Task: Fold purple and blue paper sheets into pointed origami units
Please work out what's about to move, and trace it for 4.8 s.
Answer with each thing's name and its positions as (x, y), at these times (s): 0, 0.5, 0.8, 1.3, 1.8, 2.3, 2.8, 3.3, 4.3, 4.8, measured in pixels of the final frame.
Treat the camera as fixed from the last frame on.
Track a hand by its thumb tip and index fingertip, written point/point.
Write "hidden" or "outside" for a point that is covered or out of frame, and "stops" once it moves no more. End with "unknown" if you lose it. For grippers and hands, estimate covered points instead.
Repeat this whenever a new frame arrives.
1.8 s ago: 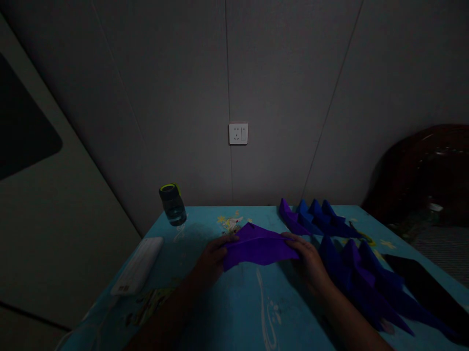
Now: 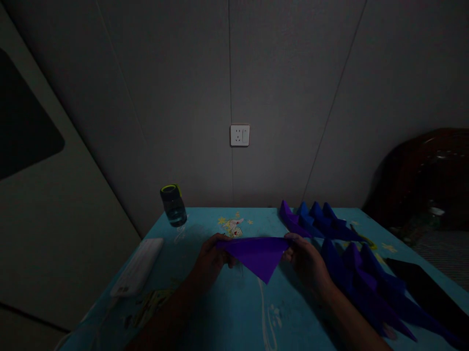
purple origami paper: (259, 254) (259, 259) (260, 255) (257, 241) (259, 237) (254, 233) (254, 237) (251, 234) (255, 261) (253, 258)
left hand: (225, 243)/(229, 241) (230, 248)/(230, 246) (227, 242)/(226, 239) (232, 241)/(230, 246) (227, 241)/(227, 251) (229, 242)/(231, 228) (233, 247)/(238, 235) unknown
right hand: (294, 238)/(286, 237) (281, 245)/(281, 243) (286, 246)/(283, 240) (284, 240)/(280, 234) (281, 241)/(277, 242) (281, 240)/(282, 241) (279, 248)/(275, 243) (256, 274)/(246, 264) (267, 265)/(257, 260) (267, 267)/(263, 240)

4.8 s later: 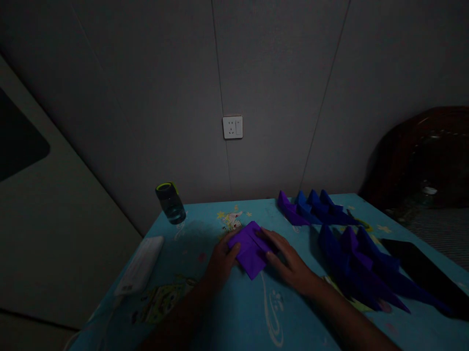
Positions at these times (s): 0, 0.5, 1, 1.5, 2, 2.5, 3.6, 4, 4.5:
purple origami paper: (252, 249) (257, 248) (255, 246) (256, 239) (256, 236) (257, 241) (256, 238) (255, 232) (256, 238)
left hand: (242, 242)/(240, 228) (244, 247)/(243, 228) (242, 248)/(245, 246) (241, 244)/(245, 237) (240, 242)/(237, 229) (236, 248)/(243, 238) (240, 245)/(243, 233) (243, 247)/(245, 248) (242, 245)/(240, 228)
right hand: (266, 256)/(261, 231) (268, 242)/(265, 231) (273, 244)/(271, 248) (272, 239)/(270, 227) (273, 239)/(269, 235) (275, 239)/(271, 239) (274, 243)/(274, 240) (274, 244)/(274, 247) (272, 241)/(282, 241)

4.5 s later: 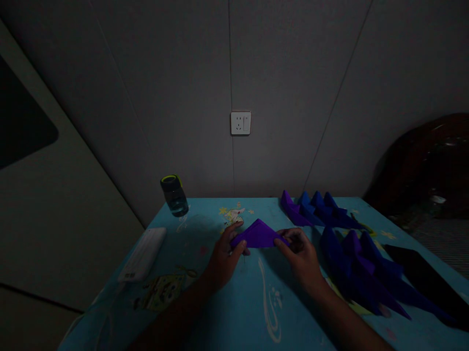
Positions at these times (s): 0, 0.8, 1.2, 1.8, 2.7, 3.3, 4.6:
purple origami paper: (259, 235) (264, 244) (263, 246) (259, 241) (254, 244) (259, 256) (260, 246)
left hand: (245, 241)/(244, 224) (250, 247)/(255, 231) (256, 260)/(259, 233) (250, 251)/(253, 228) (257, 254)/(252, 232) (255, 266)/(258, 253) (240, 240)/(239, 240)
right hand: (276, 239)/(285, 240) (267, 257)/(268, 236) (263, 261)/(265, 238) (273, 253)/(268, 236) (264, 251)/(261, 240) (259, 261)/(255, 252) (284, 233)/(281, 229)

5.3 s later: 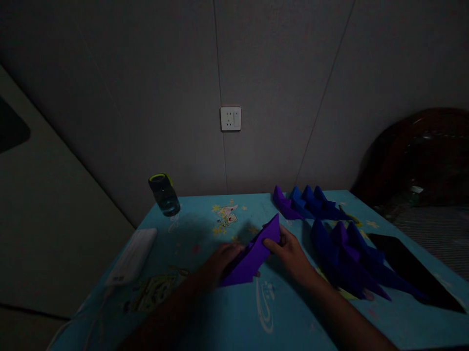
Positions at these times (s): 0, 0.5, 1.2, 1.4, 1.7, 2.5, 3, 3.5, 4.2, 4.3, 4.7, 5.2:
purple origami paper: (254, 255) (255, 260) (253, 238) (256, 237) (253, 245) (250, 251) (254, 248) (258, 250) (243, 264) (243, 262) (242, 261) (237, 257)
left hand: (242, 247)/(256, 254) (257, 265)/(264, 275) (249, 258)/(240, 225) (248, 255)/(244, 229) (248, 245)/(253, 242) (256, 255)/(259, 276) (257, 255)/(262, 274) (252, 254)/(250, 271) (234, 238)/(232, 258) (237, 242)/(234, 261) (241, 243)/(235, 262) (248, 256)/(238, 271)
right hand: (263, 238)/(264, 235) (261, 241)/(263, 253) (258, 239)/(254, 255) (259, 236)/(258, 251) (259, 238)/(255, 249) (257, 245)/(244, 251) (260, 237)/(253, 243) (260, 237)/(256, 249) (248, 255)/(251, 270) (249, 255)/(253, 270) (248, 255)/(251, 270) (249, 257)/(249, 272)

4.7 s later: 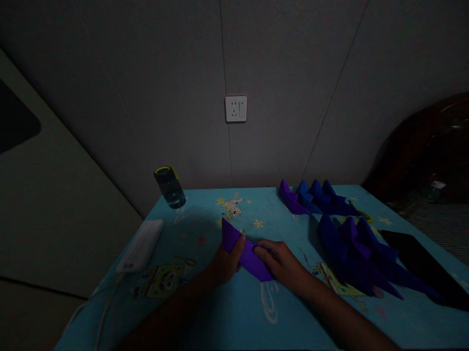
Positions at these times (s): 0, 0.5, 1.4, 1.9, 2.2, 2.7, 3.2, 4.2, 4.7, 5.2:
purple origami paper: (247, 254) (242, 250) (239, 240) (244, 245) (245, 246) (245, 245) (246, 248) (252, 235) (259, 231) (253, 242)
left hand: (246, 236)/(239, 255) (253, 250)/(243, 264) (236, 231)/(239, 259) (244, 238)/(244, 273) (245, 241)/(245, 275) (247, 240)/(246, 278) (247, 241)/(247, 280) (233, 229)/(237, 261) (235, 225)/(244, 232) unknown
right hand: (253, 249)/(256, 263) (254, 250)/(254, 265) (253, 251)/(250, 270) (257, 253)/(250, 277) (261, 247)/(265, 281) (266, 242)/(269, 279) (279, 230)/(274, 265) (270, 232)/(272, 268) (263, 243)/(263, 254) (258, 250)/(249, 239)

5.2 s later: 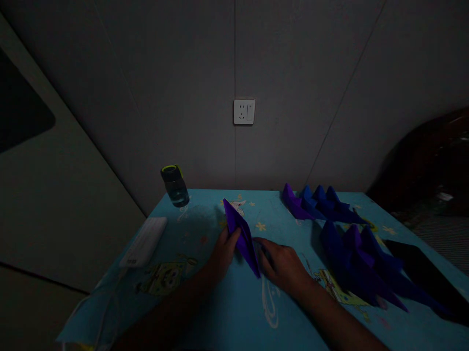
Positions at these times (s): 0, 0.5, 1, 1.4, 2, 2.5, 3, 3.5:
purple origami paper: (256, 243) (250, 254) (256, 255) (254, 253) (244, 239) (287, 240) (316, 254) (317, 257)
right hand: (261, 252)/(252, 241) (258, 247)/(253, 240) (261, 245)/(254, 243) (262, 244)/(257, 231) (246, 287)/(248, 262) (301, 278)/(293, 271) (333, 286)/(324, 282) (332, 291)/(332, 279)

